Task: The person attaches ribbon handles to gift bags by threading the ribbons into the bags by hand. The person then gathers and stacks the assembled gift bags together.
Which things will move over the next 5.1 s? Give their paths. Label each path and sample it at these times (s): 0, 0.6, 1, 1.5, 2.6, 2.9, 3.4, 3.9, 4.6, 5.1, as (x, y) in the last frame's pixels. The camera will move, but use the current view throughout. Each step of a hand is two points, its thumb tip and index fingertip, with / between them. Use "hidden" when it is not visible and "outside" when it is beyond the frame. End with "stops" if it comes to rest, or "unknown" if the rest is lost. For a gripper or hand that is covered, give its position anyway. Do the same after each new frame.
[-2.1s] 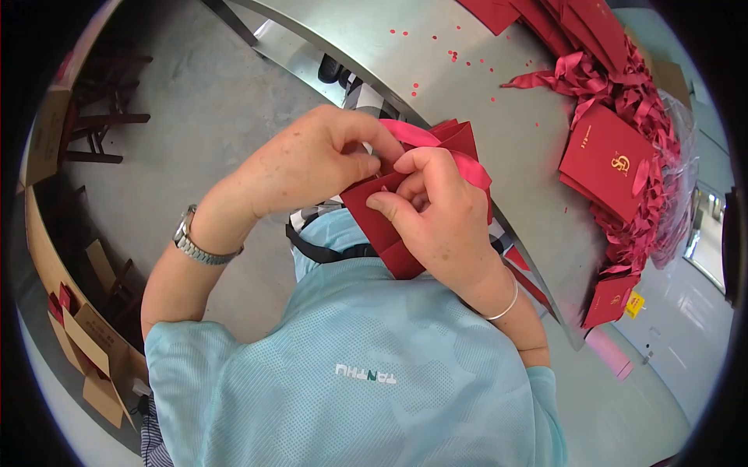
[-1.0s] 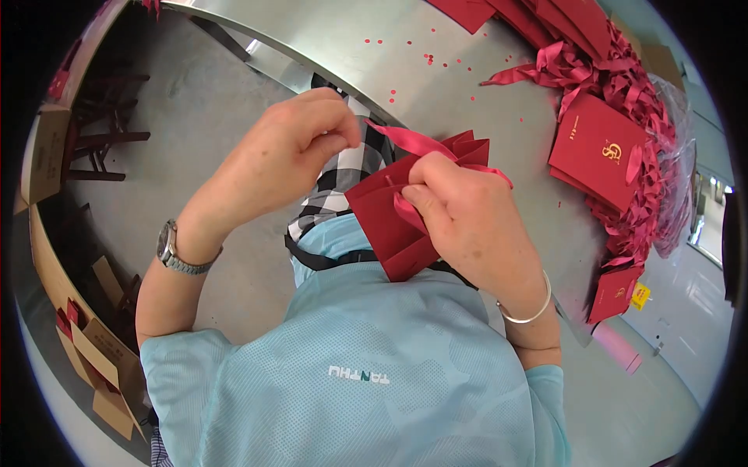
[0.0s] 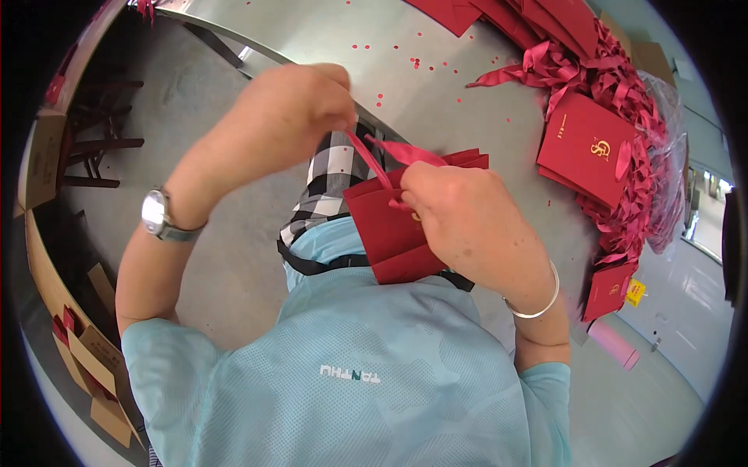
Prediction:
red paper gift bag with gold logo: (403, 222) (426, 226) (437, 226) (429, 215) (413, 217) (416, 214) (431, 214) (436, 221) (422, 227) (423, 227)
pink satin ribbon: (386, 177) (428, 199) (436, 203) (428, 178) (427, 178) (426, 182) (438, 200) (427, 199) (400, 202) (402, 186)
left hand: (341, 125)/(345, 126) (394, 184)/(401, 174) (398, 178)/(405, 173) (382, 172)/(382, 170) (375, 166)/(382, 163) (376, 167)/(382, 166) (379, 175)/(390, 173) (379, 177)/(393, 174) (395, 133)/(375, 152) (374, 106)/(365, 127)
right hand: (418, 193)/(426, 197) (452, 164)/(439, 154) (444, 152)/(458, 158) (472, 115)/(477, 116) (436, 185)/(443, 172) (436, 180)/(445, 171) (459, 138)/(464, 140) (438, 124)/(442, 129) (440, 180)/(441, 179) (446, 195)/(448, 196)

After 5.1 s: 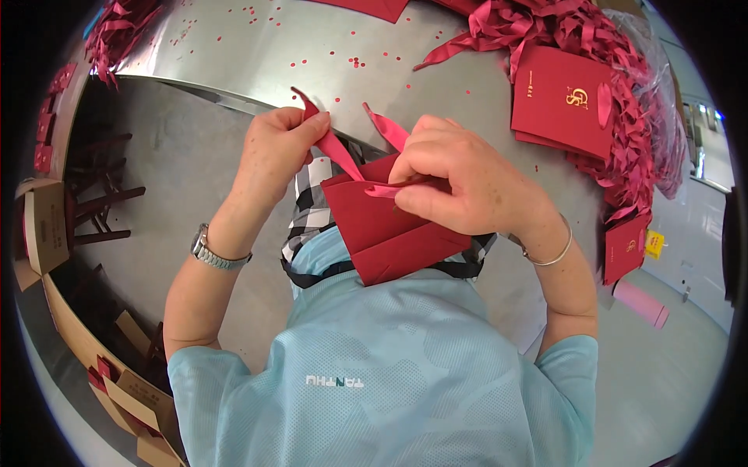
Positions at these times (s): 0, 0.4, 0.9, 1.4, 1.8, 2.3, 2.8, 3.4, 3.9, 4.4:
red paper gift bag with gold logo: (392, 224) (402, 227) (431, 230) (429, 230) (428, 225) (395, 41) (392, 67) (413, 74) (400, 185) (404, 191)
pink satin ribbon: (368, 187) (387, 191) (420, 188) (409, 162) (413, 165) outside (329, 13) outside (436, 118) (444, 117)
pink satin ribbon: hidden hidden hidden hidden hidden hidden (477, 45) (491, 73) (493, 97) (490, 102)
left hand: (327, 116)/(326, 137) (347, 158)/(338, 125) (415, 192)/(415, 172) (401, 197)/(407, 172) (394, 205)/(406, 176) (295, 70)/(321, 51) (323, 69)/(312, 67) (370, 52)/(368, 31) (381, 157)/(404, 147) (406, 156)/(414, 153)
right hand: (408, 187)/(411, 187) (416, 175)/(402, 163) (405, 148)/(427, 157) (411, 111)/(417, 123) (417, 108)/(408, 126) (443, 72)/(437, 56) (473, 62)/(475, 61) (450, 119)/(449, 108) (444, 157)/(446, 152) (437, 165)/(449, 165)

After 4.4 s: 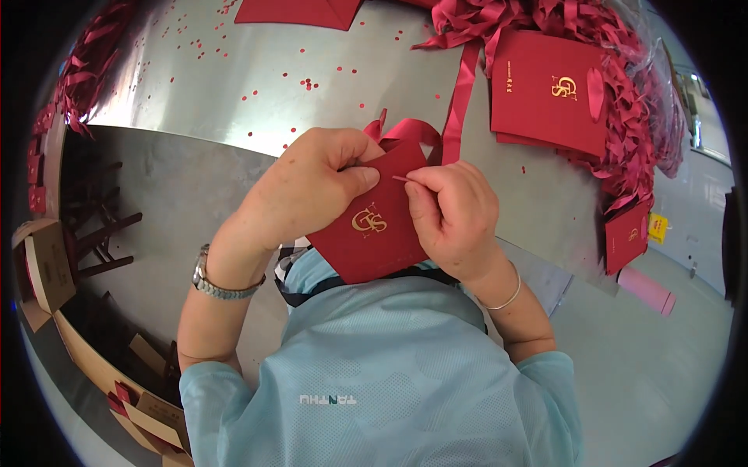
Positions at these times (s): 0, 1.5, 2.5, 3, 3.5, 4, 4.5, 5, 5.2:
red paper gift bag with gold logo: (374, 217) (370, 231) (364, 232) (361, 232) (365, 234) (365, 235) (379, 242) (360, 239) (359, 239)
pink satin ribbon: (409, 130) (391, 139) (385, 140) (380, 139) (384, 140) (381, 139) (385, 142) (385, 141) (392, 142)
pink satin ribbon: (459, 107) (442, 109) (437, 116) (434, 119) (432, 123) (426, 121) (436, 110) (435, 112) (442, 107)
left hand: (372, 180)/(381, 174) (357, 191)/(369, 178) (352, 204)/(371, 186) (347, 202)/(366, 187) (353, 200)/(372, 185) (354, 201)/(369, 185) (360, 200)/(371, 176) (355, 183)/(372, 177) (367, 187)/(375, 189)
right hand: (406, 185)/(418, 185) (396, 189)/(417, 200) (388, 196)/(403, 199) (398, 194)/(401, 196) (396, 200)/(405, 201) (388, 197)/(399, 197) (389, 185)/(411, 201) (377, 209)/(385, 173) (382, 221)/(390, 182)

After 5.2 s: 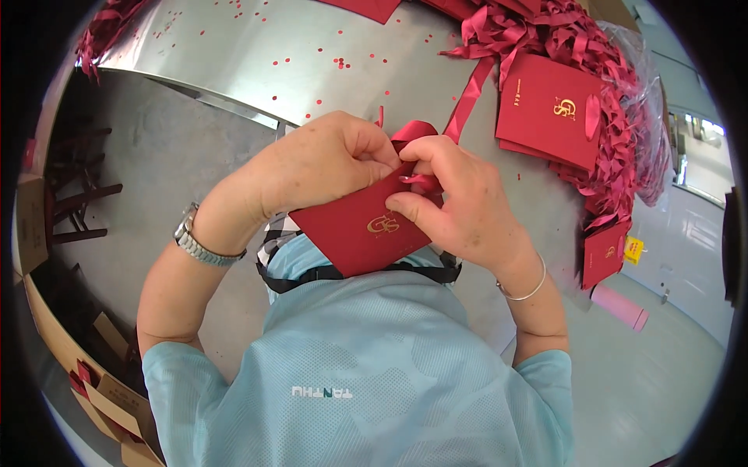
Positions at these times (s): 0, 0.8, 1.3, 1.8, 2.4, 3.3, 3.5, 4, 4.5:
red paper gift bag with gold logo: (368, 216) (374, 211) (388, 208) (372, 186) (432, 176) (429, 158) (438, 161) (469, 203) (461, 204)
pink satin ribbon: (413, 130) (414, 124) (407, 118) (381, 93) (460, 95) (418, 106) (425, 109) (410, 123) (385, 121)
pink satin ribbon: (465, 105) (409, 165) (409, 156) (501, 120) (555, 129) (502, 129) (490, 141) hidden hidden
left hand: (382, 168)/(388, 172) (306, 123)/(320, 125) (353, 177)/(361, 144) (331, 150)/(336, 134) (412, 128)/(413, 113) (388, 150)/(392, 117) (396, 154)/(409, 128) (419, 198)/(443, 185) (412, 196)/(425, 182)
right hand: (394, 201)/(410, 164) (403, 184)/(418, 153) (433, 158)/(421, 131) (587, 150)/(579, 135) (602, 204)/(604, 174) (438, 180)/(445, 172) (424, 189)/(434, 179) (442, 142)/(456, 139) (434, 129)/(436, 125)

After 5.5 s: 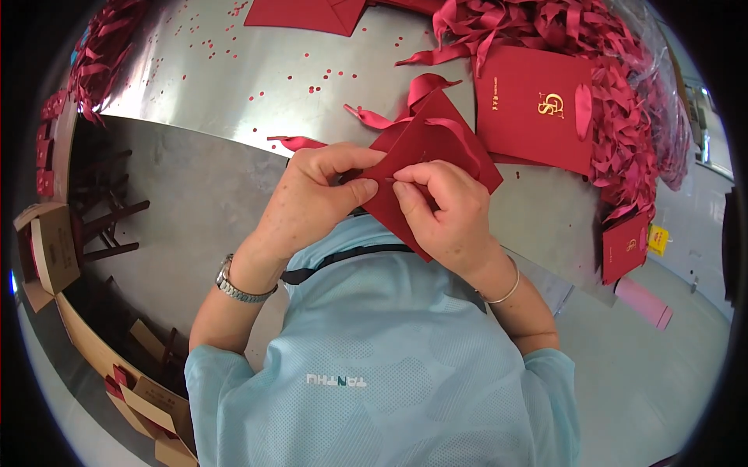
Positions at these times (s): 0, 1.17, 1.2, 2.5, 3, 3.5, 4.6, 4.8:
red paper gift bag with gold logo: (427, 166) (408, 178) (407, 178) (384, 238) (377, 243) (378, 239) (367, 244) (366, 249)
pink satin ribbon: (386, 120) (374, 125) (373, 124) (400, 165) (408, 157) (385, 167) (372, 165) (368, 159)
pink satin ribbon: (460, 138) (452, 136) (450, 134) (447, 155) (440, 156) (430, 156) (445, 189) (443, 190)
left hand: (373, 185)/(387, 161) (360, 181)/(375, 146) (360, 181)/(374, 148) (359, 208)/(388, 183) (364, 217)/(384, 183) (362, 210)/(373, 175) (356, 219)/(373, 193) (356, 215)/(372, 195)
right hand: (399, 185)/(405, 181) (390, 183)/(395, 181) (389, 183)/(395, 181) (405, 201)/(410, 192) (395, 194)/(405, 188) (399, 211)/(402, 203) (388, 214)/(388, 214) (381, 212)/(383, 209)

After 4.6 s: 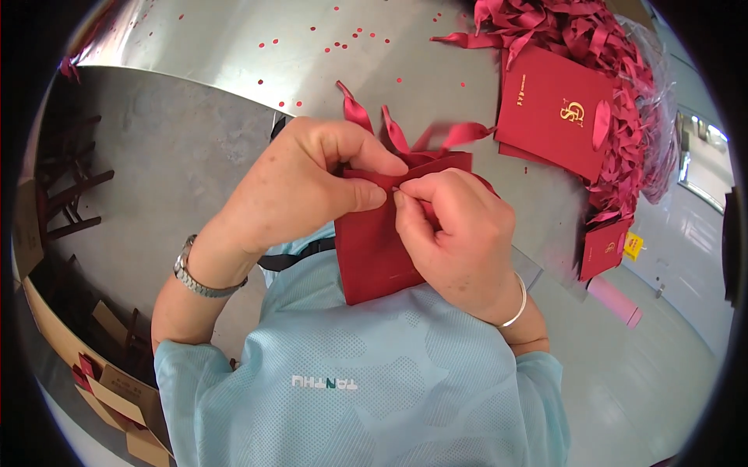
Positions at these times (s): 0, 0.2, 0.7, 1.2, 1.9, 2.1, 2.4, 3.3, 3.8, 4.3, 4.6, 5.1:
red paper gift bag with gold logo: (386, 228) (383, 233) (387, 237) (398, 239) (415, 232) (421, 220) (424, 222) (430, 222) (454, 178) (479, 201) (503, 214) (530, 236)
pink satin ribbon: (400, 140) (394, 133) (407, 133) (430, 156) (378, 96) (388, 88) (389, 89) (399, 93) (445, 104) (505, 162) (542, 189) (556, 205)
pink satin ribbon: (479, 177) (474, 178) (496, 196) (394, 215) (412, 186) (427, 181) (422, 184) (427, 168) (471, 137) (480, 198) (524, 219) (535, 226)
left hand: (374, 198)/(397, 172) (373, 194)/(394, 173) (371, 173)/(386, 170) (360, 181)/(371, 177) (366, 183)/(422, 129) (376, 175)/(419, 136) (413, 169)/(417, 160) (414, 172)/(422, 159) (415, 165)/(448, 131) (478, 201)/(456, 122) (475, 189)/(469, 156) (550, 148)/(524, 135)
right hand: (411, 196)/(415, 197) (402, 193)/(408, 190) (377, 213)/(410, 192) (373, 237)/(407, 204) (463, 176)/(466, 135) (492, 108)/(483, 91) (404, 126)/(421, 127) (427, 59)/(436, 56) (447, 203)/(465, 158) (486, 227)/(495, 197) (521, 242)/(529, 214) (551, 249)/(553, 231)

